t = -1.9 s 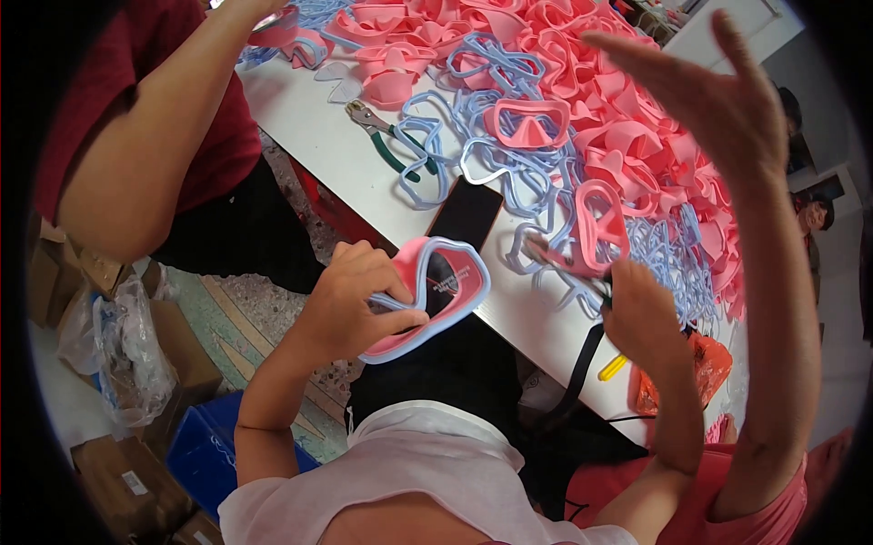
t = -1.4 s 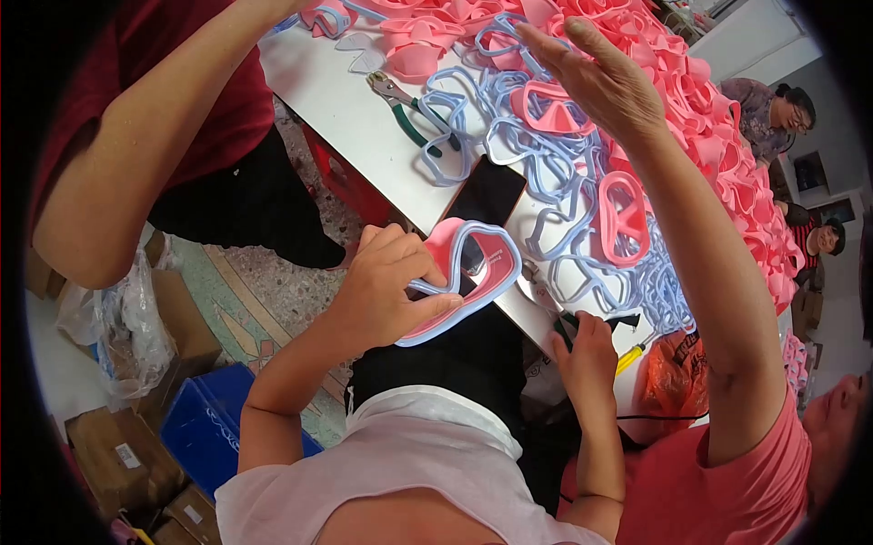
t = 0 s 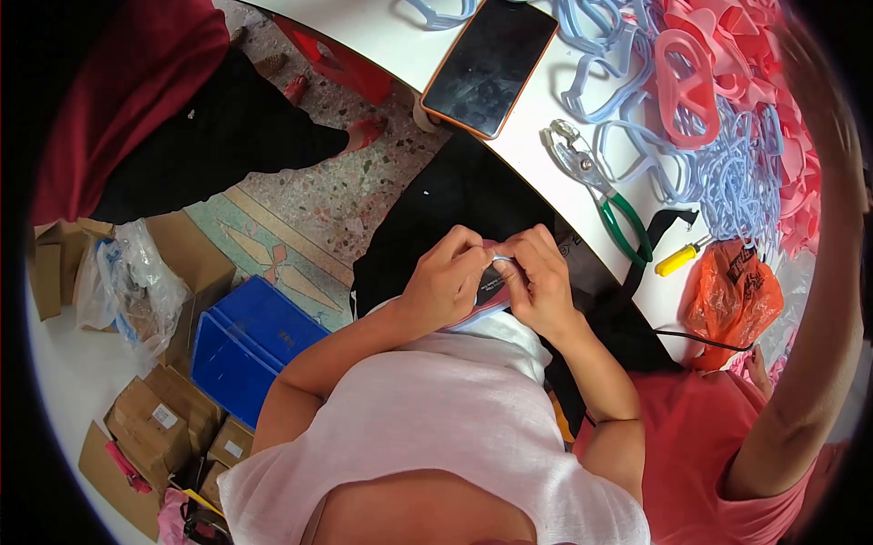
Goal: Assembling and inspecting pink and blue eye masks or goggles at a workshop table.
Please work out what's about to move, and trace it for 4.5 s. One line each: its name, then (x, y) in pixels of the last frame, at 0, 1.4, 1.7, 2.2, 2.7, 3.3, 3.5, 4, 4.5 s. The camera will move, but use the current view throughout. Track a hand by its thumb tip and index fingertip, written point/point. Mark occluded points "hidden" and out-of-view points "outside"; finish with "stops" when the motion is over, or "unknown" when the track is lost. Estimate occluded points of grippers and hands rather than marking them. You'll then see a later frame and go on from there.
pink and blue diving mask: (488, 283) (451, 298) (460, 271) (450, 229) (451, 210) (427, 157) (430, 144) (458, 105) (479, 66)
green-handled pliers: (597, 188) (597, 188) (597, 188) (597, 188) (597, 188) (605, 200) (605, 201) (599, 173) (622, 157)
left hand: (480, 262)/(488, 258) (434, 298)/(440, 276) (449, 289)/(430, 234) (476, 278)/(403, 200) (441, 227)/(423, 153) (417, 180)/(409, 86) (421, 174)/(414, 74) (433, 163)/(445, 53) (437, 131)/(406, 28)
right hand: (498, 260)/(499, 253) (467, 296)/(467, 281) (480, 277)/(486, 266) (473, 243)/(470, 232) (523, 286)/(535, 231) (630, 234)/(641, 215) (638, 246)/(635, 215) (637, 227)/(627, 185) (651, 212)/(644, 179)

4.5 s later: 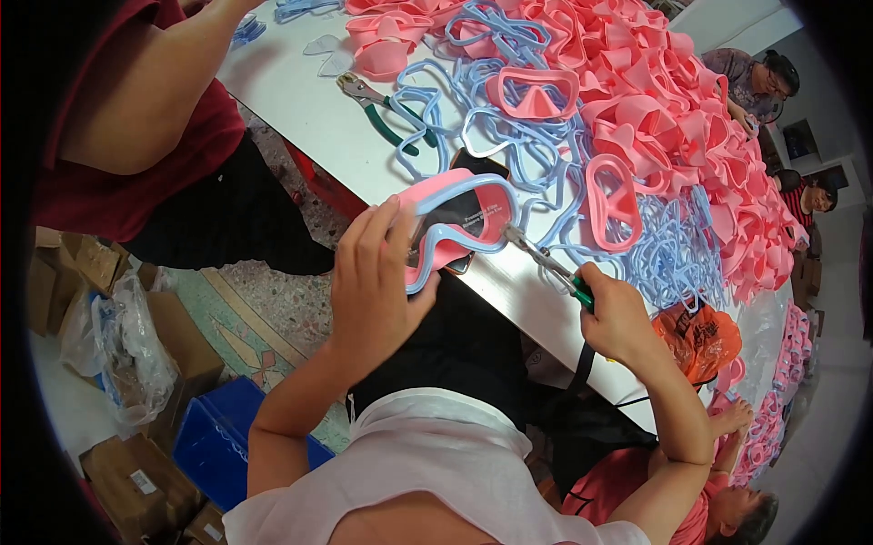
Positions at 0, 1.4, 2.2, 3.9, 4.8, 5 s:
pink and blue diving mask: (453, 225) (481, 223) (510, 245) (493, 235) (518, 256) (520, 256)
green-handled pliers: (562, 272) (548, 301) hidden (592, 320) stops
left hand: (425, 269)/(409, 204) (454, 262)/(434, 185) (490, 286)/(501, 212) (478, 262)/(446, 209) (503, 289)/(473, 238) (503, 290)/(475, 237)
right hand: (590, 310)/(582, 285) (535, 310)/(555, 284) (525, 267)/(517, 240) (528, 279)/(552, 258) (514, 274)/(521, 231) (516, 274)/(519, 239)

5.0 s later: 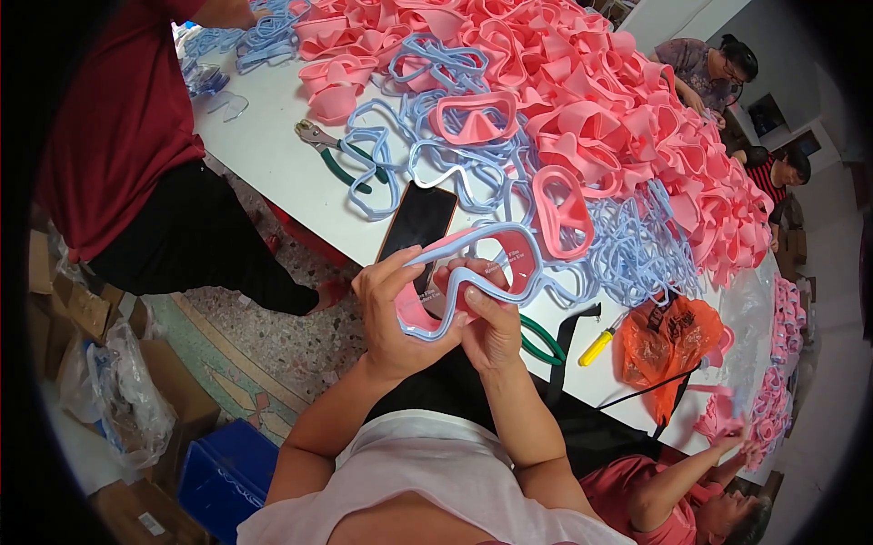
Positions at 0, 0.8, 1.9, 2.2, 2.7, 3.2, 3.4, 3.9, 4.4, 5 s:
pink and blue diving mask: (468, 275) (467, 276) (475, 281) (479, 288) (486, 300) (499, 302) (505, 299) (496, 307) (489, 312) (496, 314)
left hand: (458, 310)/(419, 263) (456, 310)/(419, 259) (467, 319)/(443, 272) (450, 311)/(452, 285) (456, 318)/(452, 299) (456, 309)/(459, 292) (460, 310)/(466, 291) (457, 323)/(461, 302) (450, 315)/(465, 287) (467, 328)/(476, 297)
right hand: (466, 293)/(467, 260) (466, 291)/(475, 266) (476, 297)/(484, 275) (465, 300)/(480, 285) (466, 319)/(478, 297) (476, 318)/(482, 297) (480, 314)/(490, 288) (476, 321)/(489, 294) (472, 332)/(485, 286) (489, 328)/(500, 278)

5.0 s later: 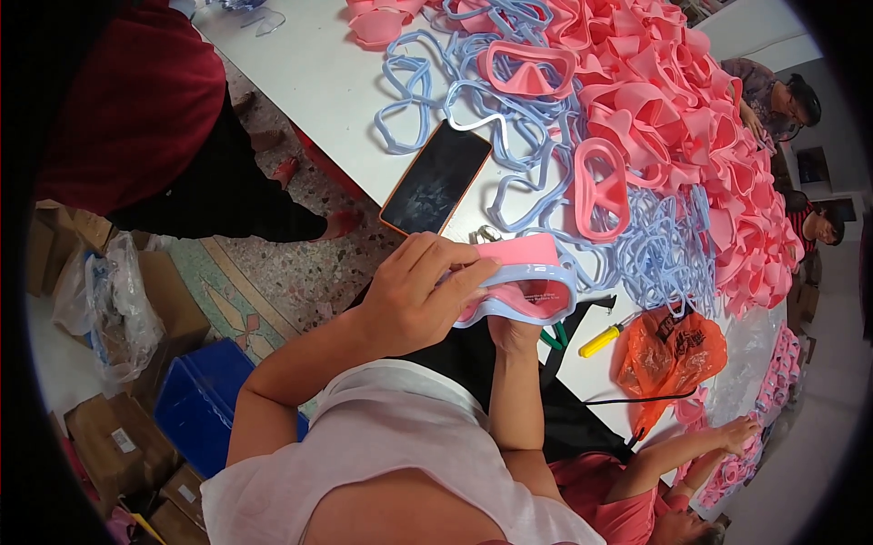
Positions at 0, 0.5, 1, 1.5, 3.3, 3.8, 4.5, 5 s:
pink and blue diving mask: (507, 281) (510, 282) (509, 286) (509, 286) (484, 272) (481, 255) (476, 248) (484, 254)
left hand: (472, 289)/(490, 258) (478, 289)/(497, 258) (473, 295)/(493, 264) (472, 291)/(489, 262) (454, 294)/(464, 258) (449, 282)/(452, 246) stops
right hand: (496, 294)/(519, 243) (498, 289)/(508, 245) (503, 301)/(508, 291) (491, 331)/(507, 297) (556, 314)/(520, 234) (460, 303)/(477, 286) (457, 289)/(467, 271) (463, 295)/(471, 267)

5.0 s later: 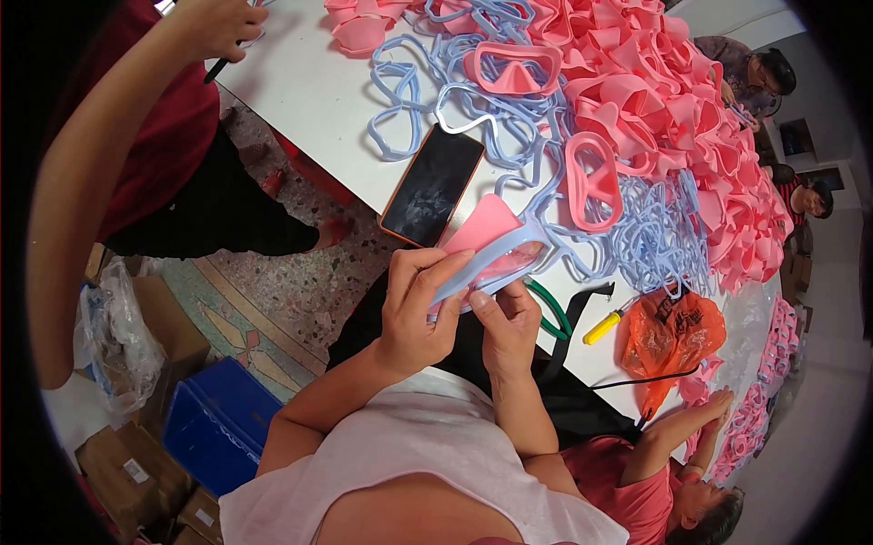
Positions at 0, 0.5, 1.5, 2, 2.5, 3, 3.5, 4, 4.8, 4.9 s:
pink and blue diving mask: (488, 255) (500, 257) (510, 248) (499, 252) (484, 257) (479, 248) (499, 242) (476, 274) (482, 286) (483, 289)
left hand: (456, 287)/(464, 251) (467, 288)/(477, 254) (486, 311)/(473, 258) (485, 307)/(456, 234) (466, 309)/(443, 226) (472, 307)/(440, 220) (485, 293)/(464, 245) (464, 277)/(440, 184) (467, 293)/(482, 264) (465, 312)/(481, 286)
right hand: (471, 296)/(475, 268) (482, 288)/(487, 268) (515, 268)/(507, 260) (518, 287)/(514, 265) (569, 278)/(587, 253) (541, 287)/(545, 271) (493, 279)/(494, 269) (507, 309)/(499, 287) (484, 308)/(488, 287) (483, 317)/(486, 293)

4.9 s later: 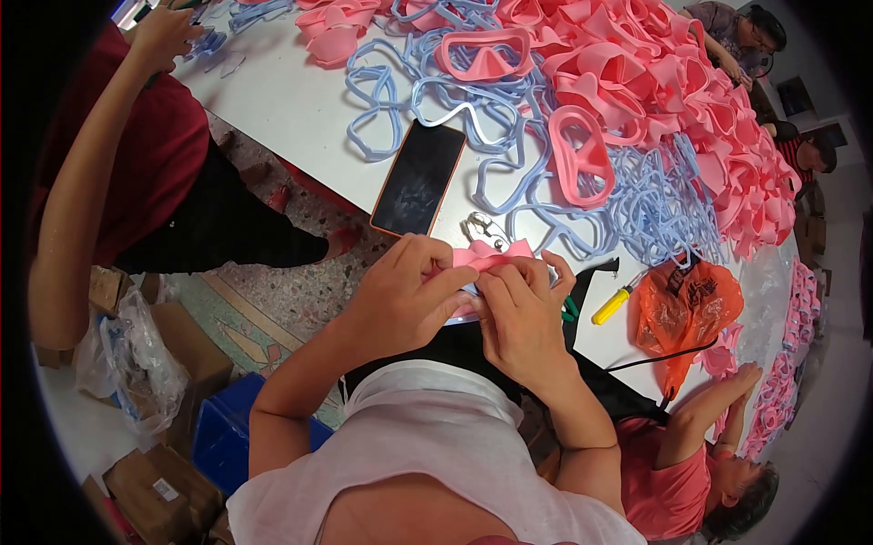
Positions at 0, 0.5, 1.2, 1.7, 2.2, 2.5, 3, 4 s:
pink and blue diving mask: (475, 275) (475, 284) (487, 270) (482, 272) (493, 270) (520, 221) (525, 190) (495, 189)
left hand: (459, 300)/(470, 271) (455, 292)/(460, 280) (431, 265)/(409, 223) (428, 234)/(427, 208) (437, 213)/(441, 190) (460, 250)/(445, 209) (469, 253)/(462, 204) (427, 229)/(431, 189)
right hand: (480, 304)/(479, 279) (499, 291)/(503, 262) (514, 239)/(516, 239) (511, 248)/(507, 251) (548, 238)/(518, 234) (578, 219)/(545, 194) (576, 205)/(540, 180) (584, 176)/(591, 139)

